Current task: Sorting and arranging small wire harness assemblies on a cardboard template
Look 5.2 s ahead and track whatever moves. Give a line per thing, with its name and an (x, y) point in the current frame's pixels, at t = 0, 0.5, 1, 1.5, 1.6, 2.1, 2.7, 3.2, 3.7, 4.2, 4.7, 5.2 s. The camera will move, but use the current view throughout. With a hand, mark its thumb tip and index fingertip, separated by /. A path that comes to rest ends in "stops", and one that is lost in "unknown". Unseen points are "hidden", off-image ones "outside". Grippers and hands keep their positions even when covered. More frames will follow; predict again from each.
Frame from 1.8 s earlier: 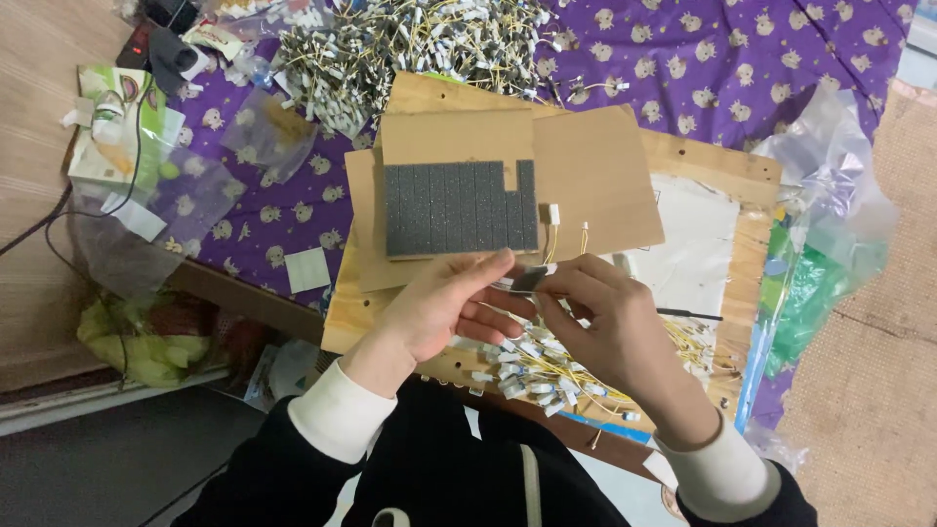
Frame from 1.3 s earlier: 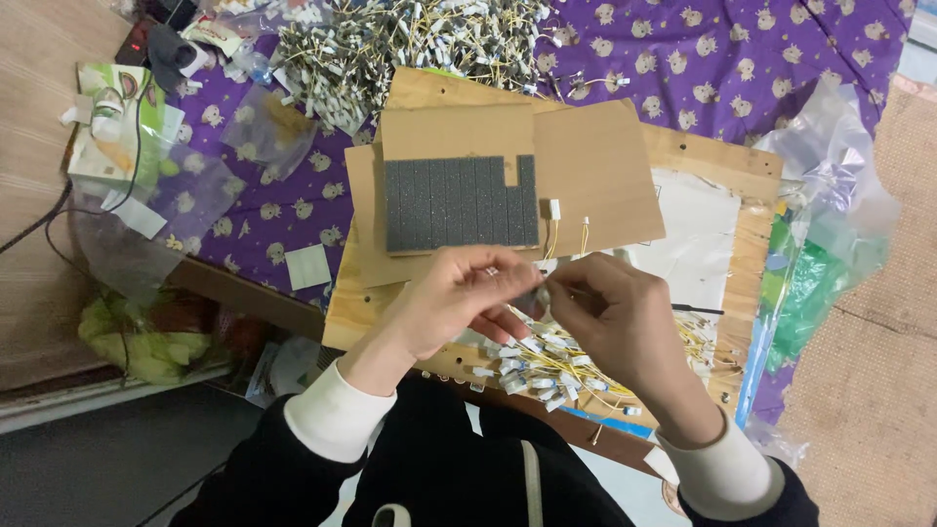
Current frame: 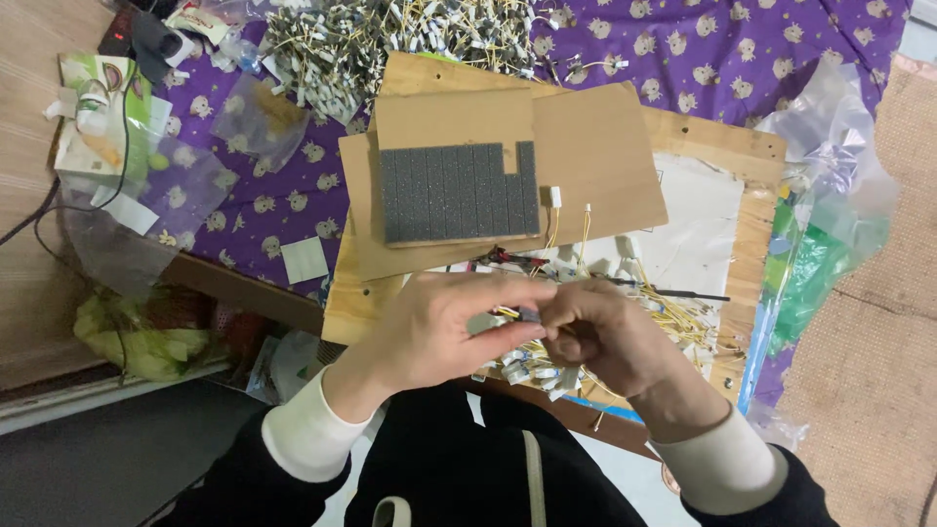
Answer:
yellow wire harness with white connectors: (527, 316) (433, 303) (445, 304) stops
yellow wire harness with white connectors: (584, 239) (584, 239) (610, 192) (520, 248) (515, 248) (533, 238) (532, 253) (536, 256) (532, 263) (520, 279) (505, 307) (427, 284)
small gray foam strip: (530, 313) (465, 291) (426, 278) stops
small gray foam strip: (496, 158) (496, 158) (496, 158) (496, 158) (496, 158) (494, 155) (507, 277) (522, 272) (518, 253) (515, 280) (512, 306) hidden
left hand: (538, 330)/(563, 291) (422, 307)/(430, 297) (485, 174)/(492, 159) (488, 182)/(509, 147) (487, 183)/(501, 151) (491, 184)/(487, 148) (510, 292)/(507, 288) (522, 269)/(516, 275) (475, 244)/(526, 278) (513, 287)/(514, 258) (522, 330)/(528, 270) (432, 293)/(433, 265)
right hand: (550, 317)/(548, 333) (634, 231)/(639, 229) (601, 207)/(592, 215) (526, 260)/(522, 259) (523, 259)/(523, 262) (542, 251)/(537, 249) (540, 272)/(531, 257) (543, 270)/(531, 257) (540, 275)/(534, 273) (547, 287)/(533, 290) (529, 321)/(526, 324) (570, 273)/(550, 266)

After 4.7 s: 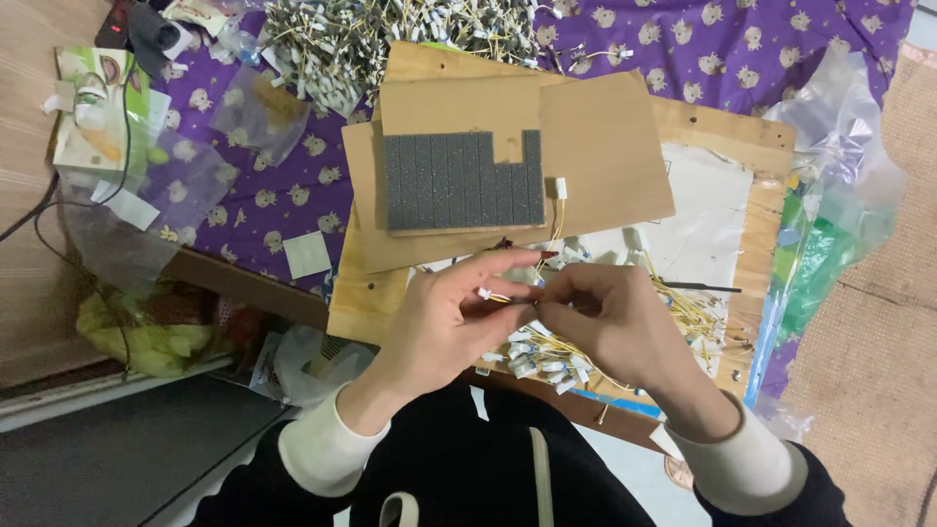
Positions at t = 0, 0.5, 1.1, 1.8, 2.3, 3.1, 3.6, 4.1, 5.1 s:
yellow wire harness with white connectors: (524, 300) (436, 278) hidden hidden hidden hidden hidden hidden hidden
yellow wire harness with white connectors: (559, 224) (559, 224) (581, 224) (530, 254) (526, 247) (533, 252) (550, 254) (542, 268) (455, 288)
small gray foam strip: (485, 148) (485, 148) (485, 148) (477, 155) (480, 147) (521, 272) (532, 254) (532, 267) hidden
left hand: (534, 324)/(540, 264) (439, 288)/(439, 260) (474, 173)/(491, 147) (473, 176)/(472, 148) (480, 168)/(465, 121) (531, 260)/(523, 268) (491, 240)/(539, 262) (534, 287)/(543, 243) (442, 284)/(446, 273)
right hand: (540, 315)/(537, 318) (578, 266)/(557, 259) (566, 256)/(564, 256) (540, 258)/(534, 257) (531, 252)/(527, 254) (545, 262)/(536, 252) (551, 252)/(547, 248) (558, 267)/(555, 271) (668, 302)/(653, 296)

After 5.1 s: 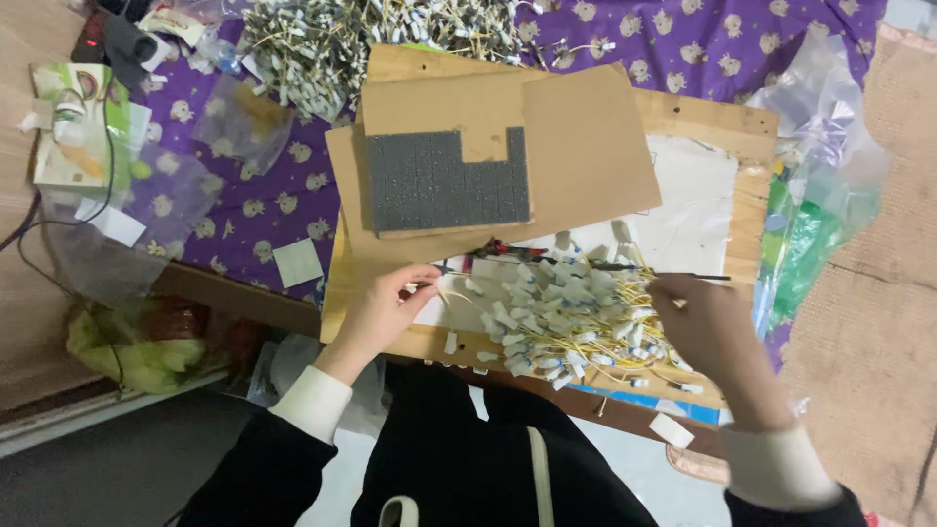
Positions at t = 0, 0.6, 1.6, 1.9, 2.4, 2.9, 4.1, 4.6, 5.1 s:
yellow wire harness with white connectors: hidden (637, 279) (655, 282) (619, 258) (502, 254) (523, 251) (525, 251) (535, 252) (531, 270)
small gray foam strip: (454, 146) hidden (445, 153) (448, 125) (441, 229) (515, 265) (513, 264) (521, 251) (525, 280)
left hand: (435, 289)/(439, 277) (448, 173)/(471, 138) (448, 177)/(443, 149) (447, 139)/(447, 129) (453, 247)/(456, 246) (521, 274)/(515, 274) (520, 261)/(514, 266) (508, 268)/(518, 299) (518, 286)/(530, 267)
right hand: (660, 296)/(645, 291) (643, 285)/(637, 288) (673, 278)/(670, 270) (632, 246)/(636, 239) (511, 258)/(507, 255) (541, 264)/(531, 252) (542, 259)/(534, 251) (542, 250)/(539, 249) (547, 272)/(546, 274)

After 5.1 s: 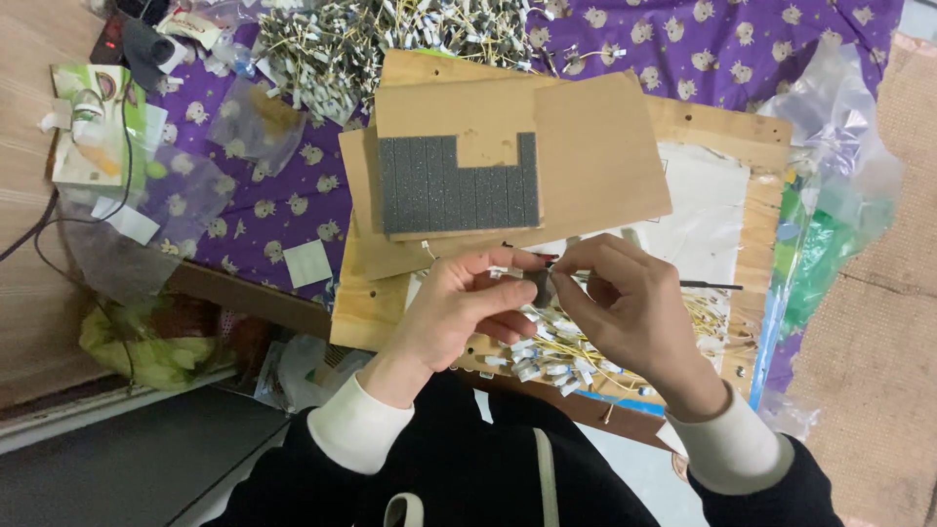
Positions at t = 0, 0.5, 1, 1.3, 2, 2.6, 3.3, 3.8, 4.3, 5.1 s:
yellow wire harness with white connectors: (542, 275) (539, 289) (525, 333) (475, 307) hidden hidden hidden hidden hidden hidden
yellow wire harness with white connectors: hidden hidden hidden hidden (741, 330) (765, 364) (530, 255) (541, 255) (534, 255) (540, 273)
small gray foam strip: (449, 151) (449, 151) (449, 151) (449, 151) (449, 151) (443, 158) (441, 133) (519, 283) (520, 276) (536, 281)
left hand: (529, 291)/(541, 272) (531, 299)/(534, 238) (548, 336)/(564, 312) (450, 304)/(456, 289) (446, 183)/(466, 147) (447, 182)/(447, 157) (449, 154)/(433, 134) (527, 292)/(524, 290) (534, 263)/(525, 271) (535, 292)/(533, 244)
right hand: (558, 278)/(557, 280) (566, 301)/(560, 296) (551, 333)/(543, 342) (672, 325)/(671, 317) (809, 312)/(793, 317) (762, 353)/(745, 342) (548, 264)/(543, 255) (547, 268)/(543, 256) (544, 270)/(540, 253) (563, 287)/(556, 277)

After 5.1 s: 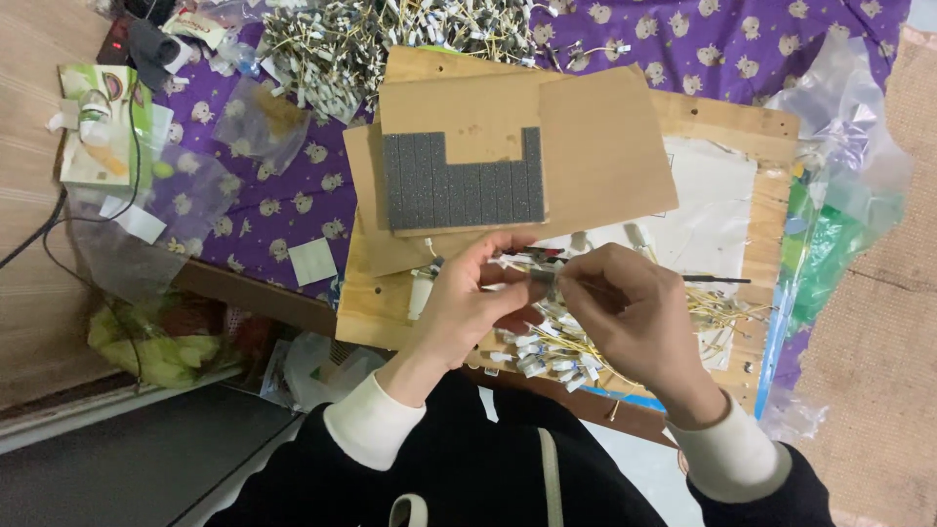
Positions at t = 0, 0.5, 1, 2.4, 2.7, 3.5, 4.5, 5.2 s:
yellow wire harness with white connectors: (545, 271) (539, 297) (468, 284) hidden hidden hidden hidden hidden
yellow wire harness with white connectors: hidden hidden hidden (786, 295) (727, 254) (517, 250) (539, 252) (544, 254)
small gray foam strip: (436, 148) (436, 148) (436, 148) (455, 135) (451, 140) (442, 228) (528, 274) (532, 290)
left hand: (540, 289)/(537, 242) (546, 318)/(539, 243) (446, 283)/(453, 267) (447, 146)/(439, 145) (453, 159)/(453, 147) (435, 239)/(445, 225) (514, 277)/(514, 267) (522, 295)/(543, 302)
right hand: (567, 284)/(561, 274) (568, 299)/(558, 303) (643, 293)/(636, 283) (827, 292)/(862, 280) (721, 243)/(725, 236) (523, 250)/(521, 250) (532, 283)/(529, 284) (537, 295)/(533, 277)

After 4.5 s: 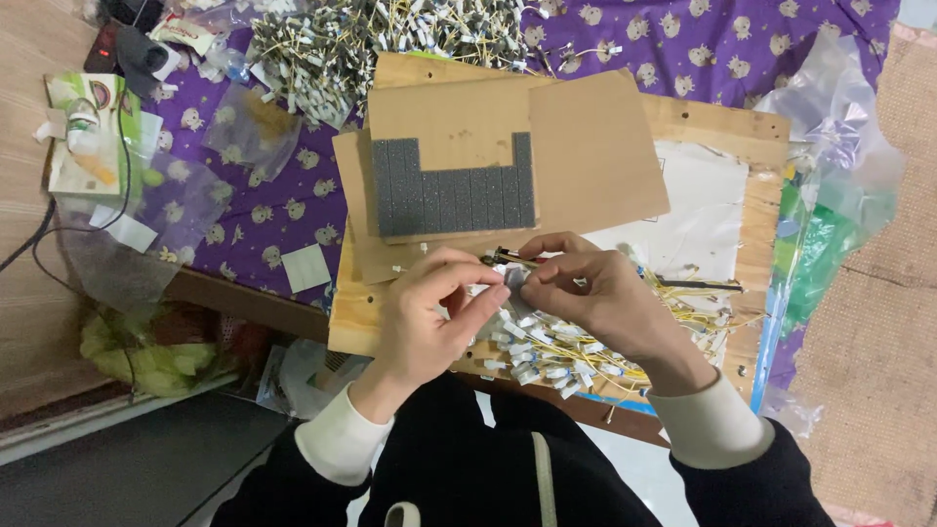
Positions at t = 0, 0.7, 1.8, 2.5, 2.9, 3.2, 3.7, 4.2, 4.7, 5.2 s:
yellow wire harness with white connectors: (529, 262) (534, 264) (531, 259) (528, 256) (539, 275) (535, 284) (529, 307) (459, 315) (458, 300) hidden
yellow wire harness with white connectors: hidden hidden hidden hidden hidden hidden hidden hidden (688, 316) (726, 280)
small gray foam strip: (517, 285) (522, 300) (520, 277) (519, 261) (526, 292) (528, 281) (530, 309) hidden hidden hidden
left hand: (503, 289)/(503, 279) (513, 305)/(534, 311) (523, 278)/(514, 283) (498, 265)/(535, 286) (511, 283)/(527, 272) (507, 263)/(522, 239) (536, 326)/(541, 258) (435, 314)/(448, 300) (409, 193)/(430, 152) (414, 186)/(397, 161)
right hand: (522, 294)/(519, 295) (527, 305)/(523, 288) (544, 272)/(536, 257) (543, 261)/(543, 254) (546, 285)/(548, 284) (550, 290)/(547, 287) (551, 307)/(547, 315) (747, 284)/(734, 306) (688, 319)/(683, 314) (718, 299)/(711, 296)

